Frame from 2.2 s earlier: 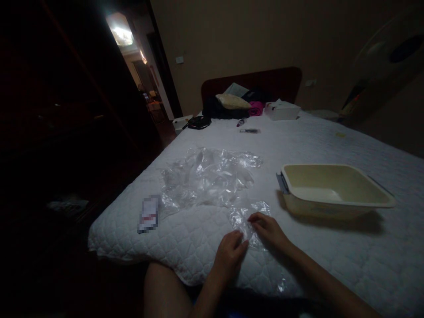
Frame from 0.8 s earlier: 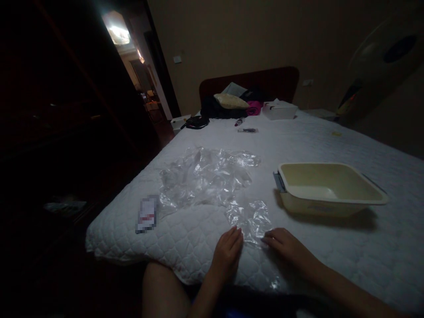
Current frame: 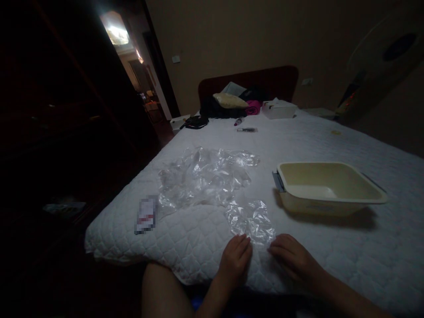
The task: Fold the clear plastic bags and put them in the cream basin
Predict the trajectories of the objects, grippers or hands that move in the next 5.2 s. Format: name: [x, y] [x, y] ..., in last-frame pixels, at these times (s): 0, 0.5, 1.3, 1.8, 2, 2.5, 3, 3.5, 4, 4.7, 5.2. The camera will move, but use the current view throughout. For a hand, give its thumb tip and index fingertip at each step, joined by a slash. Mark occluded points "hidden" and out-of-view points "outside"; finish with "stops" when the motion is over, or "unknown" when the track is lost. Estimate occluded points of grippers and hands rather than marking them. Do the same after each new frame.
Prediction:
left hand: [248, 254]/[254, 247] [251, 253]/[256, 247] [242, 251]/[247, 243] [241, 244]/[245, 240] [243, 245]/[246, 243] [240, 249]/[246, 241] [226, 211]/[226, 213] [232, 209]/[231, 210] [233, 209]/[233, 208] [231, 212]/[232, 212] [230, 213]/[231, 212]
right hand: [278, 256]/[267, 253] [262, 231]/[256, 220] [261, 228]/[256, 224] [266, 245]/[260, 245] [268, 247]/[262, 247] [276, 246]/[268, 242] [274, 210]/[273, 212] [269, 212]/[268, 211] stops

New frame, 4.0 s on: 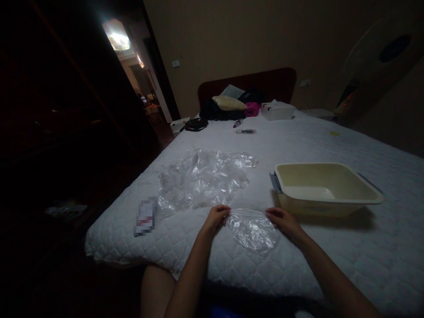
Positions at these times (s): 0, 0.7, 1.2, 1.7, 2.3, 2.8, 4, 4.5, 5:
left hand: [231, 211]/[231, 210] [228, 213]/[230, 214] [227, 215]/[229, 213] [219, 217]/[221, 220] [227, 218]/[227, 219] [232, 221]/[229, 219] [233, 223]/[230, 220] [229, 222]/[229, 218] [232, 219]/[228, 216]
right hand: [267, 214]/[266, 213] [268, 216]/[267, 215] [269, 215]/[267, 213] [274, 215]/[278, 223] [271, 221]/[271, 222] [271, 223]/[271, 222] [270, 224]/[271, 224] [267, 219]/[270, 219] [269, 217]/[268, 211]

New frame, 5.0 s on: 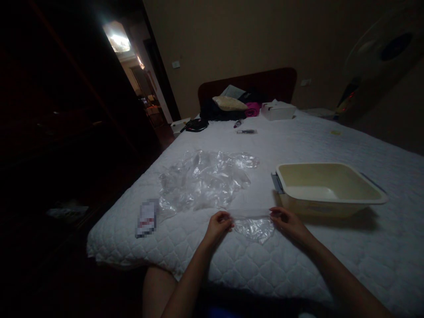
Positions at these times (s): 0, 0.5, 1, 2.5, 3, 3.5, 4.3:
clear plastic bag: [252, 224] [252, 226] [252, 227] [244, 234] [245, 235] [247, 236] [250, 233]
left hand: [234, 220]/[229, 217] [235, 222]/[230, 220] [232, 225]/[232, 221] [229, 238]/[236, 233] [232, 245]/[243, 235] [231, 247]/[240, 233] [231, 247]/[239, 233]
right hand: [271, 218]/[270, 211] [270, 219]/[270, 217] [274, 222]/[272, 223] [249, 244]/[244, 225] [255, 250]/[247, 227] [260, 242]/[254, 222] [251, 251]/[248, 237]

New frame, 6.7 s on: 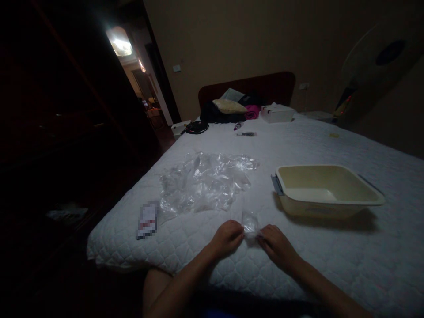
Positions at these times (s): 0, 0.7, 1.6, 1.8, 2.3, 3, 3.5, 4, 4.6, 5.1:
clear plastic bag: [250, 227] [249, 223] [247, 220] [247, 219] [247, 221] [252, 227] [248, 228] [253, 228] [296, 185] hidden
left hand: [243, 236]/[247, 232] [242, 225]/[243, 233] [241, 226]/[242, 232] [240, 225]/[241, 232] [240, 224]/[240, 228] [247, 229]/[246, 229] [245, 227]/[242, 227] [247, 230]/[245, 230] [248, 229]/[245, 231] [247, 227]/[244, 231]
right hand: [260, 239]/[259, 242] [257, 228]/[258, 229] [259, 236]/[250, 227] [255, 236]/[245, 227] [257, 233]/[248, 227] [258, 220]/[252, 219] [255, 219]/[252, 216] [256, 216]/[256, 216] [303, 175]/[303, 173] unknown

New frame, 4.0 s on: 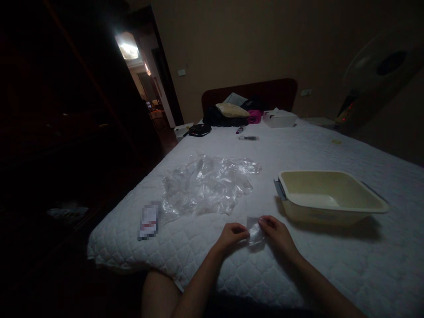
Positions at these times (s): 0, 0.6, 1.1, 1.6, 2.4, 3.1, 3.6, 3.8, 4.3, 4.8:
clear plastic bag: [256, 232] [299, 190] hidden hidden hidden [298, 200] stops
clear plastic bag: hidden hidden hidden hidden hidden [219, 197] [230, 204] [235, 213] [249, 225] [248, 228]
left hand: [250, 234]/[247, 234] [251, 232]/[247, 235] [250, 231]/[247, 235] [247, 231]/[246, 235] [246, 231]/[246, 235] [226, 209]/[223, 202] [222, 198]/[226, 197] [220, 194]/[226, 199] [237, 211]/[237, 211] [236, 234]/[237, 226]
right hand: [260, 220]/[259, 220] [306, 181]/[307, 179] unknown

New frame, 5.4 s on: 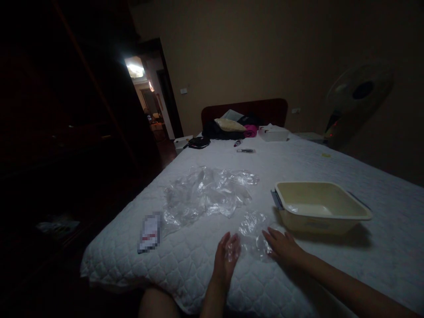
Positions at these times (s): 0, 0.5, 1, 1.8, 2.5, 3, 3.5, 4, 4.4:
clear plastic bag: [250, 236] [250, 239] [255, 240] [254, 241] [253, 238] [254, 241] stops
left hand: [225, 238]/[229, 235] [235, 241]/[239, 233] [235, 244]/[238, 235] [239, 248]/[238, 234] [238, 243]/[238, 231] stops
right hand: [272, 254]/[262, 234] [273, 255]/[258, 231] [280, 255]/[274, 232] [273, 250]/[272, 246] [270, 244]/[262, 233] [273, 253]/[265, 253] [275, 283]/[275, 277] [259, 288]/[259, 292] [252, 287]/[246, 288]

